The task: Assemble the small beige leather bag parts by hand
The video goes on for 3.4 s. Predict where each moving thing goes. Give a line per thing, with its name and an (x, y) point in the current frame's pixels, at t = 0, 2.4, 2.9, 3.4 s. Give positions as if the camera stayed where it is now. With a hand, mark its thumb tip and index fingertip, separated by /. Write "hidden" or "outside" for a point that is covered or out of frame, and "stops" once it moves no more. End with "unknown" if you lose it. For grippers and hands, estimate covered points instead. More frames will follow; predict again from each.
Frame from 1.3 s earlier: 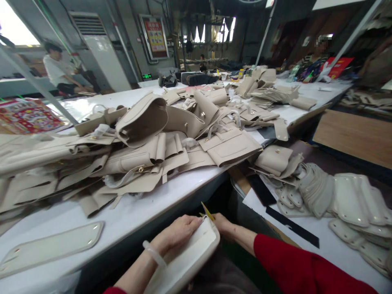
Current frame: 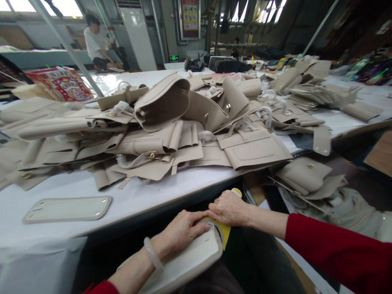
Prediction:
yellow scraper with wrapped handle: (228, 219) (119, 245) (119, 248) (122, 252)
beige leather bag body with handles: (184, 263) hidden hidden (159, 265)
right hand: (206, 212)/(217, 212) (85, 280)/(116, 250) (86, 285)/(115, 255) (90, 281)/(120, 255)

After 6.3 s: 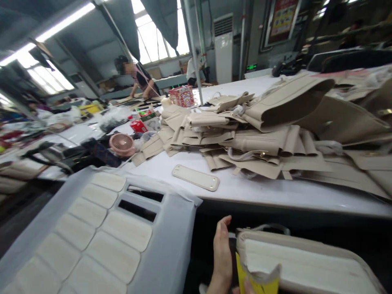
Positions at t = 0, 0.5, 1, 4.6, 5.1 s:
yellow scraper with wrapped handle: hidden hidden outside (264, 183) (264, 183)
beige oval base panel with studs: (195, 177) (195, 177) (195, 177) hidden (289, 281)
beige leather bag body with handles: (303, 265) (302, 259) (318, 268) (282, 241) (282, 241)
left hand: (227, 222)/(233, 218) (255, 230)/(265, 238) (265, 224)/(262, 238) unknown

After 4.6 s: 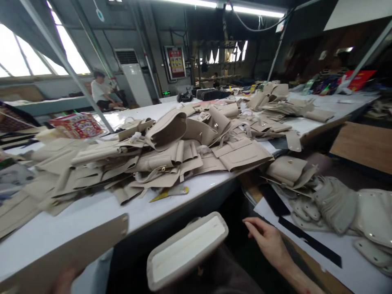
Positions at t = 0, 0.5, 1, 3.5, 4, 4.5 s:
beige oval base panel with studs: hidden (178, 263) (186, 243) (187, 237) (188, 240) (188, 243)
right hand: (246, 223)/(243, 222) (221, 233)/(221, 244) (217, 217)/(222, 228) (219, 218)/(226, 230) unknown

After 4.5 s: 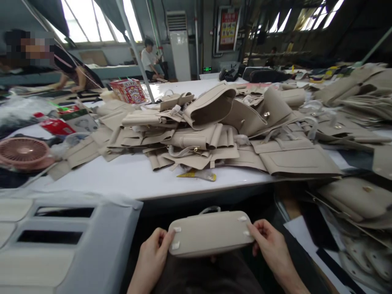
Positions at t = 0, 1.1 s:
beige oval base panel with studs: (211, 233) (201, 236)
beige leather bag body with handles: (211, 252) (201, 254)
left hand: (174, 230)/(168, 245) (168, 239)/(180, 230)
right hand: (248, 222)/(252, 232) (222, 223)/(217, 206)

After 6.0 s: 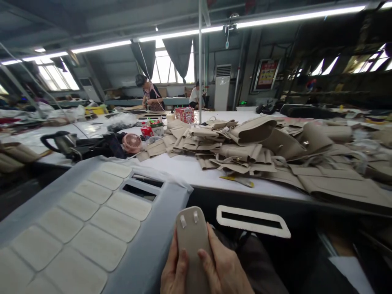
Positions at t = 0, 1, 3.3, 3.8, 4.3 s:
beige oval base panel with studs: (194, 249) (215, 258) hidden (194, 276) (200, 279)
beige leather bag body with handles: (195, 270) (205, 272) hidden outside outside
left hand: (181, 246)/(175, 229) (211, 253)/(198, 214) unknown
right hand: (201, 248)/(201, 222) (225, 244)/(217, 219) unknown

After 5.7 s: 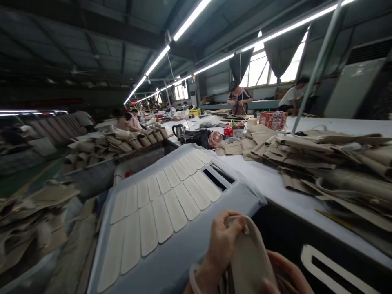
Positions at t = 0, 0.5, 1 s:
beige oval base panel with studs: (250, 261) (241, 262) (254, 278)
beige leather bag body with handles: (240, 276) (236, 272) (241, 265)
left hand: (244, 218)/(243, 221) (214, 277)/(215, 263) (247, 287)/(242, 263)

